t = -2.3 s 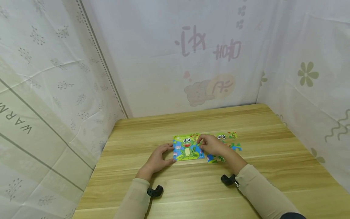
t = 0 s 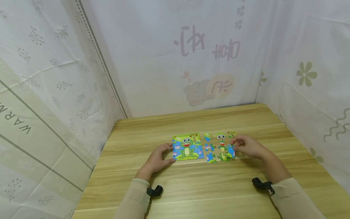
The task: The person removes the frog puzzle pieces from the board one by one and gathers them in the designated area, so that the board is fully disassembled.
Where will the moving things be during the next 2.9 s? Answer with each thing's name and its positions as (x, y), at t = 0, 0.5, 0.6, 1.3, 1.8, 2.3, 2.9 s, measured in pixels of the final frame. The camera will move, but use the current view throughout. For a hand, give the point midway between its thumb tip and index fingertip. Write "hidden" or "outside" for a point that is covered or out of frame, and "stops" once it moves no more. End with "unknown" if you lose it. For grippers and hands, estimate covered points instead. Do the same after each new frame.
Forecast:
blue and green corner puzzle piece: (230, 151) (239, 155) (240, 156) (240, 158) (240, 157) (240, 157) hidden
right hand: (230, 148) (239, 152) stops

